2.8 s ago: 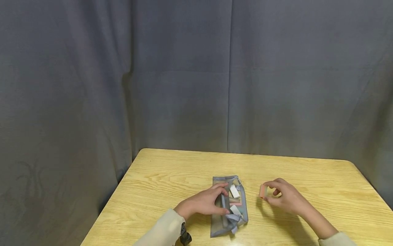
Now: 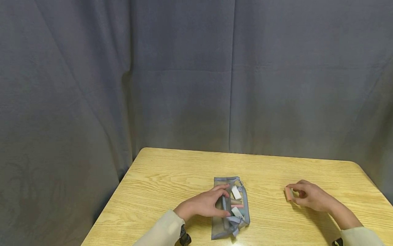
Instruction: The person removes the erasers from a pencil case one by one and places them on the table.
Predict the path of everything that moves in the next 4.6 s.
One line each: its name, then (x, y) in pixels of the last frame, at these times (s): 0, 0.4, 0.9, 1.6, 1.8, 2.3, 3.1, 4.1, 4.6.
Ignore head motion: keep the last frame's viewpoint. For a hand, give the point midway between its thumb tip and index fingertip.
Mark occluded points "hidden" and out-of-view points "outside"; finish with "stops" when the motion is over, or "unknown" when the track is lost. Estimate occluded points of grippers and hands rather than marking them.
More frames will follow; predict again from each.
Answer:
right hand: (285, 190) (284, 190) (284, 190) (283, 186) (279, 184) (272, 182) (260, 185) (249, 188) (245, 188)

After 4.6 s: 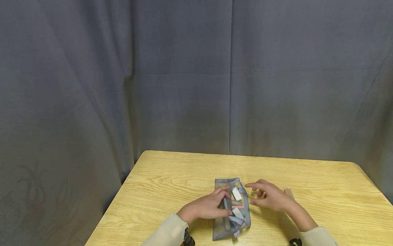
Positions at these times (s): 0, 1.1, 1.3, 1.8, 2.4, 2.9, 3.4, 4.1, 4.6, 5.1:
right hand: (245, 189) (238, 189) stops

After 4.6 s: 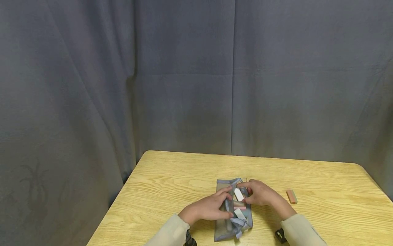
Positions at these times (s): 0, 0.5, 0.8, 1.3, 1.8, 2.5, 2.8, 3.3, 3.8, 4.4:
white eraser: (239, 195) (239, 195) (241, 194) (243, 194) (250, 193) (259, 191) (264, 189) (270, 188) (273, 189) (277, 191)
right hand: (238, 190) (238, 192) (240, 191) (242, 190) (248, 189) (257, 187) (261, 185) (266, 184) (269, 185) (273, 188)

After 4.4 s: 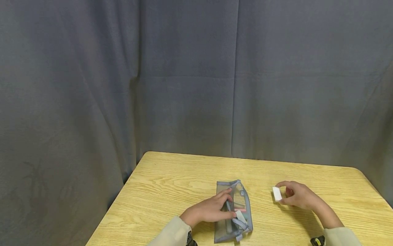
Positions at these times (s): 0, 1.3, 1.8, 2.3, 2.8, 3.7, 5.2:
right hand: (273, 191) (273, 191) (265, 188) (257, 188) (250, 189) (243, 194) (237, 198)

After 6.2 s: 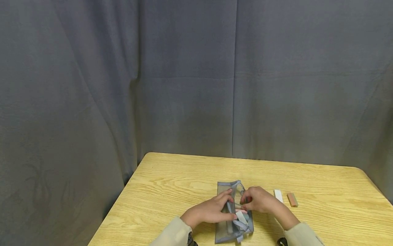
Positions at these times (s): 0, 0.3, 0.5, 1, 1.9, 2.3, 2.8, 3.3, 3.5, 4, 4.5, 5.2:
tan eraser: (239, 206) (240, 206) (240, 207) (241, 206) (244, 205) (247, 203) (253, 197) (257, 194) (258, 192) (261, 190) stops
right hand: (240, 203) (241, 205) (242, 206) (243, 204) (245, 201) (248, 198) (253, 193) (258, 190) (260, 189) (261, 187) (264, 188) (264, 189)

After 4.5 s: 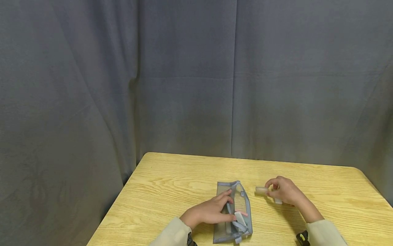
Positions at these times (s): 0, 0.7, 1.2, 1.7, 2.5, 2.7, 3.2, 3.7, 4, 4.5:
right hand: (263, 188) (263, 189) (264, 189) (262, 189) (253, 191) (252, 193) (248, 197) (246, 201) (245, 203) (243, 206)

